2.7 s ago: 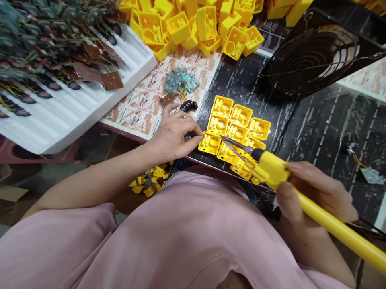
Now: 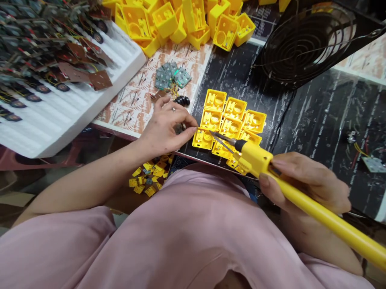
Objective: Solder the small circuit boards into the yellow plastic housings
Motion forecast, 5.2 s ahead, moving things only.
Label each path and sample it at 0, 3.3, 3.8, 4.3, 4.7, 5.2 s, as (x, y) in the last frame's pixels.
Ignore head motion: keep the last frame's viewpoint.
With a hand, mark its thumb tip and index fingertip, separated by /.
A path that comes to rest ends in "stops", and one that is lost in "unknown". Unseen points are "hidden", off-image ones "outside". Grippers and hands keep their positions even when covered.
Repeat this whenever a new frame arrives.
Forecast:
yellow soldering gun: (271, 174) hidden (304, 161) (290, 145) (260, 148) (267, 149)
small wired circuit board assembly: (172, 82) (176, 137) stops
left hand: (193, 128)/(192, 131) (194, 99)/(201, 102) (199, 113)/(197, 122) (199, 107)/(197, 118) (203, 110)/(202, 117) (206, 110)/(202, 116)

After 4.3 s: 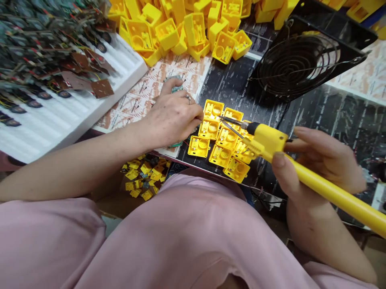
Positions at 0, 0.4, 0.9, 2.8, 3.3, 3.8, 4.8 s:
yellow soldering gun: (282, 158) (255, 159) (262, 160) (279, 168) (280, 168) (261, 166) hidden
small wired circuit board assembly: (174, 92) (171, 90) (171, 90) (182, 113) (173, 88) stops
left hand: (198, 116)/(196, 126) (202, 119)/(200, 125) (205, 119)/(200, 124) (196, 103)/(189, 107) (197, 122)/(197, 129) (198, 125)/(197, 134) (198, 127)/(195, 132)
right hand: (266, 155)/(286, 135) (236, 155)/(249, 161) (239, 157)/(253, 161) (263, 162)/(290, 152) (264, 163)/(290, 149) (248, 163)/(255, 152) unknown

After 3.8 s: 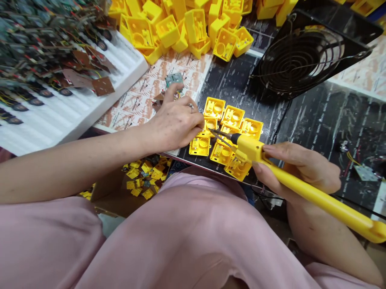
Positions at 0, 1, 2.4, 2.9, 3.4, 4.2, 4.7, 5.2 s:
yellow soldering gun: (263, 162) hidden hidden (227, 100) (332, 154) hidden hidden (275, 148)
small wired circuit board assembly: (173, 85) (173, 86) (189, 128) stops
small wired circuit board assembly: hidden hidden (183, 107) (201, 102) (200, 110) hidden hidden hidden
left hand: (199, 123)/(197, 132) (199, 124)/(196, 130) (190, 98)/(192, 99) (200, 105)/(204, 107) (201, 111)/(201, 116) (202, 113)/(202, 115) (204, 113)/(202, 116) (208, 110)/(204, 118)

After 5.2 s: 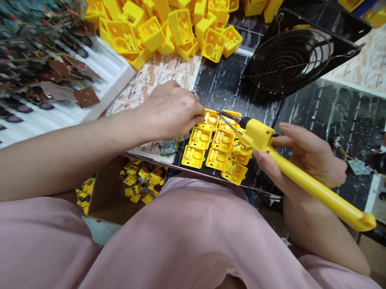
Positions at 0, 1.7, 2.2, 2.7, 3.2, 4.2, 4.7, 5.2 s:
yellow soldering gun: (270, 153) hidden (279, 152) (286, 152) (302, 159) (310, 175) hidden hidden
small wired circuit board assembly: hidden (149, 106) (183, 115) (168, 97) (199, 104) (204, 130) stops
left hand: (201, 115)/(198, 122) (198, 111)/(197, 112) (192, 88)/(195, 88) (156, 95)/(156, 100) (197, 74)/(195, 80) (216, 135)/(208, 136) (210, 81)/(199, 81) (238, 95)/(228, 94)

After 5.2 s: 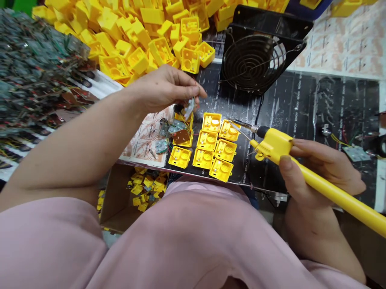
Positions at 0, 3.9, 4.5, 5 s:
small wired circuit board assembly: (189, 108) (196, 127) stops
left hand: (210, 98)/(208, 99) (202, 115)/(204, 116) stops

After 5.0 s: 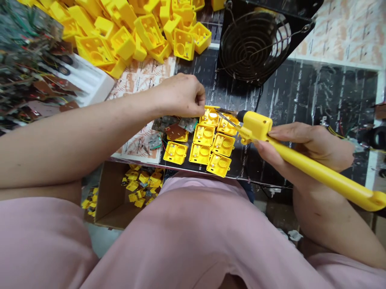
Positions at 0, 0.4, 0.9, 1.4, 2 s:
yellow soldering gun: (270, 141) (278, 143) (287, 149) (290, 154) (287, 155)
small wired circuit board assembly: (175, 129) (175, 129) (175, 129) (175, 135) (176, 142)
small wired circuit board assembly: (189, 123) (192, 113) (195, 99) stops
right hand: (252, 143)/(262, 137) (258, 146)/(297, 111) (266, 145)/(299, 119) (269, 150)/(299, 129) (270, 150)/(296, 130)

